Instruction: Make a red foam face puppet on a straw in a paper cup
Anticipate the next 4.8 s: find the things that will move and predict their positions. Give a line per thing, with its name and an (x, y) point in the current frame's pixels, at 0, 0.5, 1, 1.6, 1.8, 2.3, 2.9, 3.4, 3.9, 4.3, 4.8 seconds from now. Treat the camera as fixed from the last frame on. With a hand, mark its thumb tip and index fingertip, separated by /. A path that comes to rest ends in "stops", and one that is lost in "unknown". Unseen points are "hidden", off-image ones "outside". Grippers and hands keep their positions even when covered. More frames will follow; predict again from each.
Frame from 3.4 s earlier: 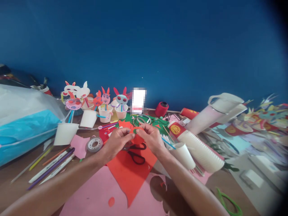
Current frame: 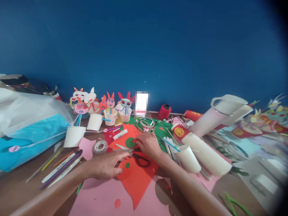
round red foam face with green dot: (126, 170) (127, 154) (127, 146) (124, 171) stops
green foam circle: (130, 143) (130, 143) (130, 143) (130, 143) (130, 143) (130, 143) (129, 145) (137, 134) (143, 131) (143, 133) (144, 129)
left hand: (119, 170)/(133, 156) (124, 155)/(130, 144) (128, 147)/(127, 142) (121, 157)/(123, 161) (123, 143)/(125, 147) (126, 138)/(126, 141) (127, 138)/(127, 141) (125, 138)/(127, 139) (135, 130)/(134, 130) (140, 130)/(139, 131) (138, 127)/(138, 127)
right hand: (138, 141)/(137, 142) (137, 138)/(135, 138) (132, 144)/(130, 143) (137, 141)/(135, 142) (135, 141)/(135, 142) (133, 144)/(134, 142) (135, 144)/(133, 143) (140, 134)/(141, 134) (145, 128)/(141, 123) (143, 129)/(143, 122) (140, 132)/(139, 132)

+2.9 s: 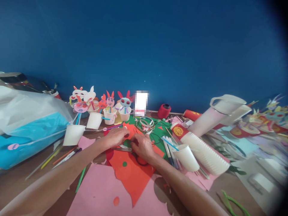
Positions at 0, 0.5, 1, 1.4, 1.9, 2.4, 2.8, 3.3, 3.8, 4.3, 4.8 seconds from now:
green foam circle: (128, 143) (136, 132) (142, 129) (142, 132) (143, 127) stops
left hand: (126, 137)/(126, 139) (124, 137)/(127, 138) (134, 128)/(133, 129) (139, 129)/(139, 129) (138, 126)/(137, 126) (136, 128)/(138, 128) (137, 128)/(138, 131) (138, 129)/(139, 130) (138, 130)/(138, 132) (138, 131)/(139, 130) (135, 131)/(138, 133)
right hand: (134, 143)/(132, 142) (140, 133)/(140, 133) (144, 127)/(141, 122) (143, 128)/(142, 121) (139, 130)/(138, 131) (142, 130)/(141, 133) (142, 129)/(141, 132) (142, 129)/(141, 132) (142, 131)/(140, 132) (141, 131)/(140, 133) (141, 132)/(140, 135)

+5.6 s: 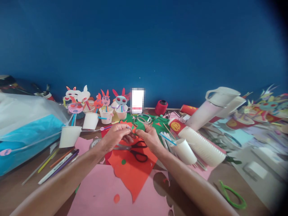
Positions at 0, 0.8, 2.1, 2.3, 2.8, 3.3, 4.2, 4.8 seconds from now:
green foam circle: (140, 127) (139, 127) (139, 128) (139, 128) (140, 127) (139, 128) (140, 129) (137, 132)
left hand: (132, 131)/(134, 135) (133, 132)/(131, 136) (134, 132)/(131, 135) (134, 132)/(131, 135) (130, 129)/(133, 132) (133, 131)/(133, 136) (134, 133)/(132, 136) (132, 138)/(130, 141)
right hand: (136, 130)/(139, 134) (135, 131)/(136, 135) (135, 132)/(135, 134) (135, 132)/(135, 134) (137, 131)/(136, 133) (136, 131)/(136, 134) (136, 132)/(135, 134) (134, 137)/(135, 138)

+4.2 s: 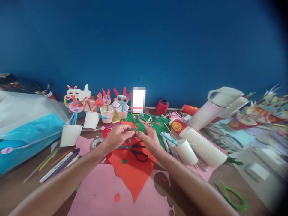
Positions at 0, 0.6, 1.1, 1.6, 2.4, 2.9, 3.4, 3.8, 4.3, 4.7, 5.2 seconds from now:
black-handled scissors: (134, 151) (134, 151) (132, 149) (131, 149) (140, 123) stops
green foam circle: (141, 128) (138, 132) (123, 114) (112, 105) (127, 99) (135, 106) stops
tiny red foam circle: (135, 133) (133, 132) (119, 115) (113, 110) (128, 104) (135, 110) (134, 111) stops
left hand: (135, 132)/(133, 136) (133, 138)/(131, 141) (123, 119)/(122, 124) (115, 112)/(114, 116) (130, 106)/(128, 111) (136, 111)/(136, 116) stops
right hand: (137, 131)/(136, 133) (135, 137)/(136, 138) (138, 146)/(134, 141) (140, 156)/(135, 146) (139, 137)/(135, 120) (136, 136)/(134, 120) (140, 135)/(135, 121) (139, 134)/(135, 122) (139, 135)/(135, 124) (141, 135)/(134, 123) (142, 135)/(134, 124)

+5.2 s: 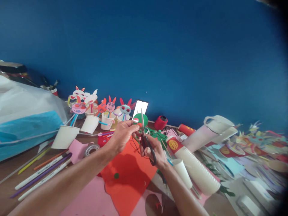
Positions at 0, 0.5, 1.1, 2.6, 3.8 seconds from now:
black-handled scissors: (144, 137) (144, 137) (144, 138) (142, 139) (171, 125)
green foam circle: (141, 121) (142, 121) (142, 121) (141, 126) (141, 131)
tiny red foam circle: (140, 125) (140, 126) (140, 126) (136, 129) (136, 134)
left hand: (140, 126)/(141, 130) (140, 127)/(139, 130) (139, 127)/(141, 129) (136, 130)/(138, 133) (136, 134)/(133, 138)
right hand: (146, 149)/(137, 136) (146, 149)/(137, 136) (147, 149)/(137, 137) (146, 153)/(136, 141) (164, 135)/(162, 127)

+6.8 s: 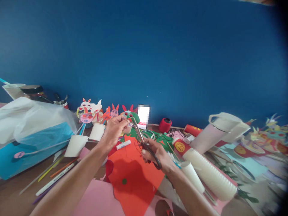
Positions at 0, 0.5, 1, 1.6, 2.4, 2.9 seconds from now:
black-handled scissors: (143, 142) (147, 141) (146, 141) (147, 140) (148, 141) (156, 154)
green foam circle: (134, 118) (145, 128) (147, 129) (147, 130) (148, 133) hidden
tiny red foam circle: (128, 122) (140, 129) (141, 130) (141, 131) (143, 133) (151, 145)
left hand: (129, 121)/(126, 125) (140, 130)/(139, 132) (141, 131)/(140, 133) (143, 132)/(142, 133) (143, 134)/(142, 136) (151, 145)/(150, 148)
right hand: (141, 152)/(142, 148) (144, 148)/(144, 145) (144, 147)/(143, 144) (145, 147)/(144, 144) (146, 149)/(144, 146) (155, 163)/(156, 162)

